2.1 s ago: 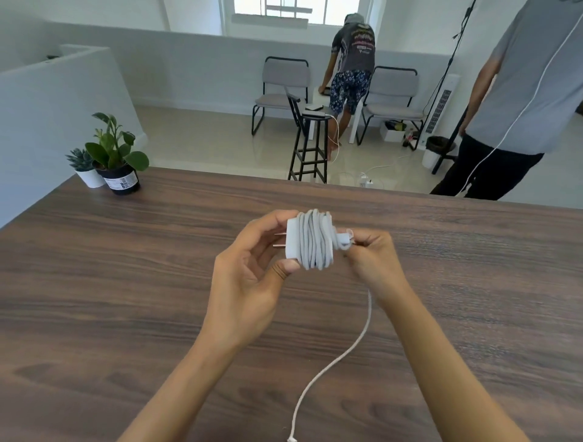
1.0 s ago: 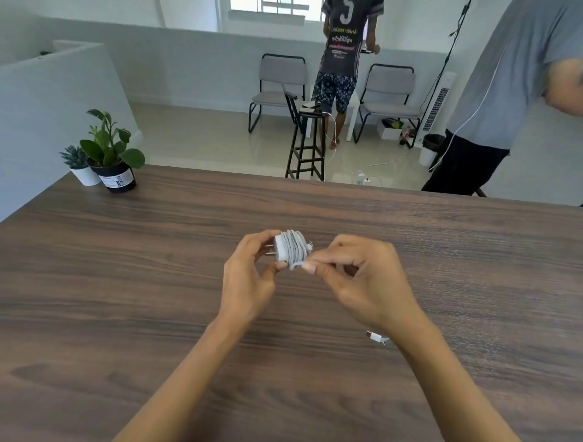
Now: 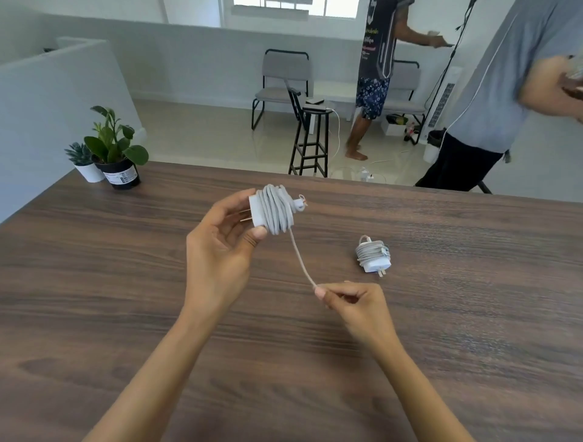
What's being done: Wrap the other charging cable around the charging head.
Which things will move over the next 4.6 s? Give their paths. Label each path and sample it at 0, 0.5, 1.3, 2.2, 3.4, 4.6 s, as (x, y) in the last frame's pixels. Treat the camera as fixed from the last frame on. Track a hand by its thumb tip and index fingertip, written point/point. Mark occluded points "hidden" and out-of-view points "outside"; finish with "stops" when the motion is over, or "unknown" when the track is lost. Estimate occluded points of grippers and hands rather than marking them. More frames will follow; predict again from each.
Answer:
white charger with wrapped cable: (272, 209) (283, 230) (318, 282) (290, 276) (294, 318) (316, 290)
left hand: (267, 226)/(253, 193) (275, 245)/(266, 216) (303, 299)/(305, 259) (289, 291)/(276, 268) (281, 317)/(284, 307) (303, 277)/(306, 281)
right hand: (316, 291)/(315, 290) (304, 301)/(298, 298) (324, 240)/(323, 237) (311, 296)/(312, 284) (312, 322)/(312, 312) (328, 284)/(330, 278)

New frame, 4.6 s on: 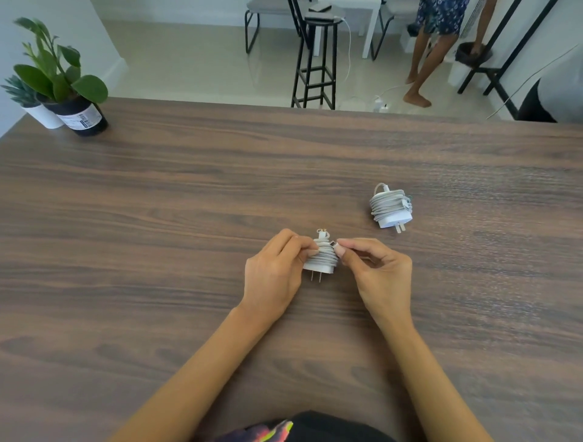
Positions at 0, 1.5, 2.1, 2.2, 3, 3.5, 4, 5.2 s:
white charger with wrapped cable: (322, 255) (315, 275) (306, 277) (306, 277) (303, 294) (300, 309) (292, 323) (298, 285)
left hand: (306, 241)/(309, 245) (305, 252)/(309, 254) (288, 259)/(298, 258) (285, 259)/(297, 258) (291, 269)/(294, 269) (284, 288)/(291, 283) (281, 329)/(282, 310) (279, 282)/(289, 277)
right hand: (336, 247)/(338, 240) (327, 259)/(327, 258) (318, 263)/(319, 260) (318, 264)/(317, 261) (315, 280)/(313, 274) (311, 294)/(311, 291) (307, 320)/(302, 313) (314, 286)/(313, 288)

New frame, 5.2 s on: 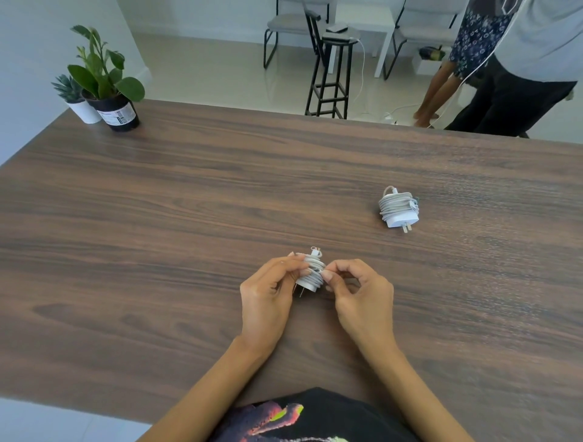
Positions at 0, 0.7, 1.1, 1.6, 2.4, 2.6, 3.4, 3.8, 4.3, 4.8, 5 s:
white charger with wrapped cable: (311, 272) (309, 269) (309, 270) (308, 269) (305, 258) stops
left hand: (292, 268)/(302, 263) (293, 265)/(303, 259) (284, 265)/(300, 258) (293, 263)/(303, 258) (296, 258)/(297, 252) (302, 267)/(301, 249) (308, 271)/(304, 250) (308, 272)/(305, 256) (309, 266)/(307, 261) (303, 270)/(302, 266) (303, 273)/(302, 266)
right hand: (325, 273)/(324, 274) (323, 271)/(320, 268) (324, 275)/(320, 272) (319, 274)/(316, 269) (317, 267)/(316, 260) (317, 267)/(321, 263) (317, 267)/(314, 260) (316, 268)/(312, 263) (316, 269)/(317, 264) (310, 276)/(316, 266) (311, 277)/(315, 254)

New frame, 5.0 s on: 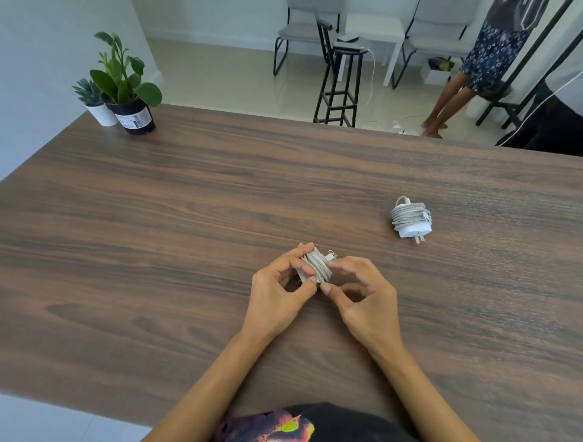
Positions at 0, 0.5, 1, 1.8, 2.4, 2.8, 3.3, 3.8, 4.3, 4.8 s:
left hand: (315, 281)/(315, 275) (312, 285)/(313, 281) (313, 290)/(309, 279) (304, 274)/(307, 247) (310, 285)/(311, 272) (308, 277)/(311, 272) (309, 283)/(314, 275) (317, 291)/(310, 275) (315, 285)/(312, 275) (315, 280)/(315, 278)

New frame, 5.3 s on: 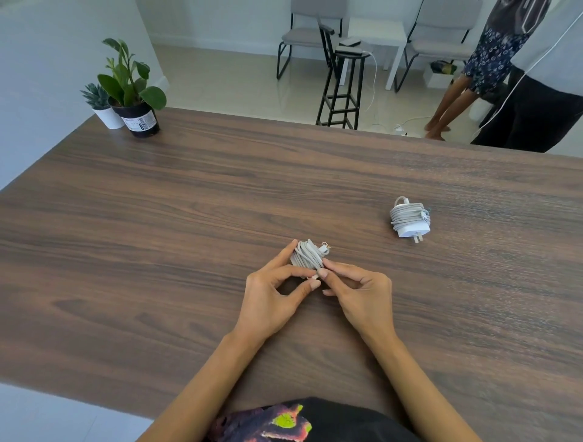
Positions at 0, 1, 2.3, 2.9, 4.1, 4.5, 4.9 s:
white charger with wrapped cable: (309, 256) (315, 268) (321, 267) (324, 261) (344, 215) (345, 205) (346, 208)
left hand: (315, 281)/(317, 270) (303, 266)/(304, 263) (310, 256)/(307, 255) (299, 257)/(305, 252) (339, 228)/(335, 197) (345, 221)/(331, 183) (330, 237)/(306, 197)
right hand: (320, 271)/(322, 258) (318, 286)/(315, 250) (320, 287)/(324, 243) (329, 277)/(333, 241) (356, 236)/(365, 201) (358, 226)/(369, 191) (359, 245)/(372, 213)

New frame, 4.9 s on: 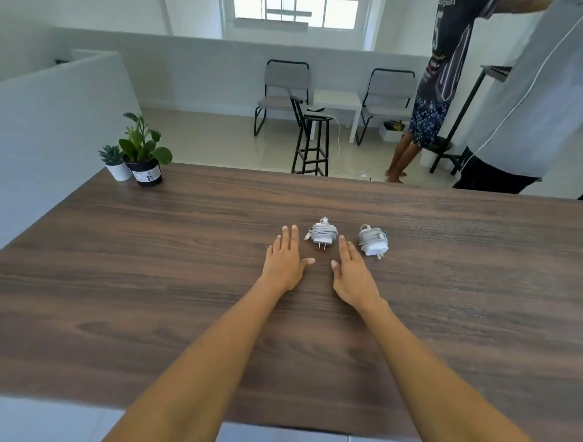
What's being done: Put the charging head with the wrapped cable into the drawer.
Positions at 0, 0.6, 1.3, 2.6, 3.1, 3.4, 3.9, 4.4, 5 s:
dark-fronted drawer with white interior: hidden (379, 434) (379, 434) (373, 425) (375, 425) (381, 439) outside outside outside
left hand: (312, 256)/(291, 227) (320, 391)/(296, 342) outside (350, 389)/(368, 384) (350, 389)/(368, 385) (351, 394)/(369, 389) (353, 398)/(371, 392) (352, 399)/(370, 389) (367, 427)/(376, 402)
right hand: (335, 262)/(343, 237) (372, 404)/(383, 364) outside (381, 416)/(382, 413) (383, 423)/(383, 419) outside outside outside outside

